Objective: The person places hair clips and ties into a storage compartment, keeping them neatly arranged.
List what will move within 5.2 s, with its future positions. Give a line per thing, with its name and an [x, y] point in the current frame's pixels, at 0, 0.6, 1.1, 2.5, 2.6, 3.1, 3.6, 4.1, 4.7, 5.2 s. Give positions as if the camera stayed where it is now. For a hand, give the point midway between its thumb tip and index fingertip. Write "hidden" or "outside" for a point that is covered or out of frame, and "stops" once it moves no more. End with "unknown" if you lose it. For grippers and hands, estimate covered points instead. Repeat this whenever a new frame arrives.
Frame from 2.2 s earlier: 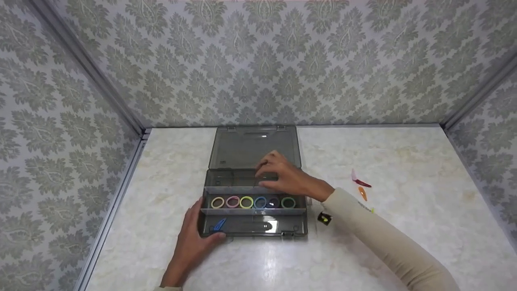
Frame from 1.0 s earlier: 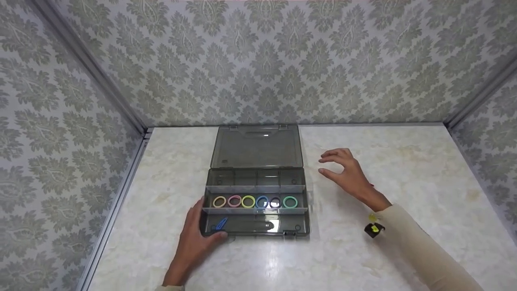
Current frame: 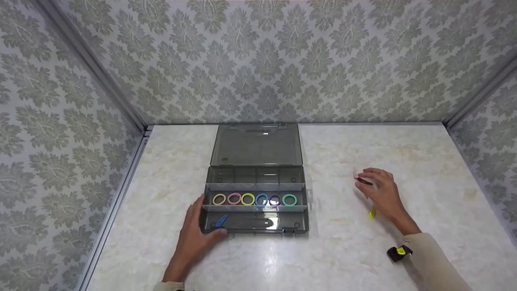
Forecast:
red hair clip: [364, 181] [364, 181] [364, 181] [363, 181] [363, 181] [363, 180] [365, 179] [362, 177] [347, 179] [332, 181]
right hand: [352, 178] [356, 182] [360, 181] [364, 181] [364, 181] [364, 182] [364, 181] [361, 179] [347, 181] [332, 183]

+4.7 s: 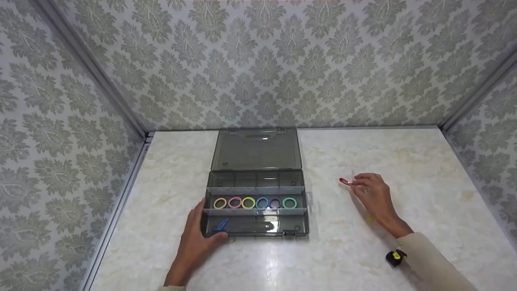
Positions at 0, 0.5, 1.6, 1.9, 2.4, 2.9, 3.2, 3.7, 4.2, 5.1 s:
red hair clip: [346, 182] [331, 184] [298, 195] [290, 197] [279, 203] [268, 206] [261, 210] [247, 219] [241, 222] [231, 223]
right hand: [346, 184] [331, 185] [298, 195] [292, 198] [280, 203] [270, 203] [263, 207] [248, 214] [241, 217] [231, 220]

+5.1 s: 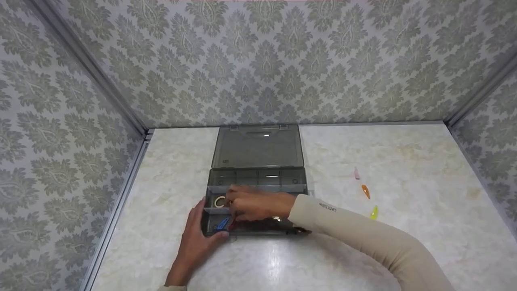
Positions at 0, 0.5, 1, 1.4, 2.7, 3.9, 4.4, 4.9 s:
right hand: [232, 218] [236, 222] [241, 219] [246, 218] [282, 210] [332, 190] [348, 187] [359, 185]

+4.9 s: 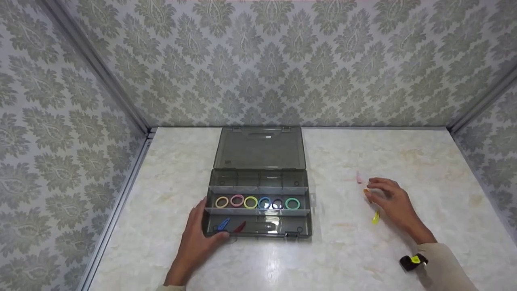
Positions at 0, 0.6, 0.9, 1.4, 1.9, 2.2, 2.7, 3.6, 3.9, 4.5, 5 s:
orange hair clip: [368, 195] [367, 195] [367, 195] [366, 194] [362, 193] [354, 192] [341, 191] [313, 198] [303, 202] [287, 211] [276, 219]
right hand: [361, 189] [362, 193] [361, 193] [360, 192] [356, 190] [348, 190] [335, 190] [307, 197] [298, 201] [282, 210] [268, 217]

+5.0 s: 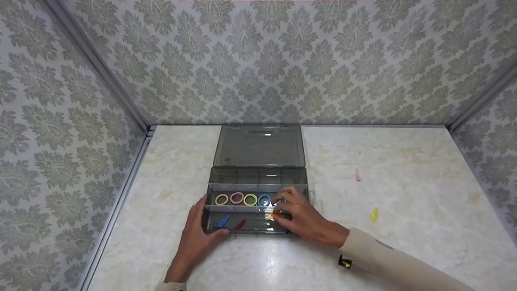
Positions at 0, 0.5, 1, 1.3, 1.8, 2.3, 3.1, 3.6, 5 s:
orange hair clip: [275, 216] [262, 217] stops
right hand: [268, 214] [257, 215] [253, 217] [252, 217] [258, 217] [277, 210] [307, 192] [333, 182] [352, 173]

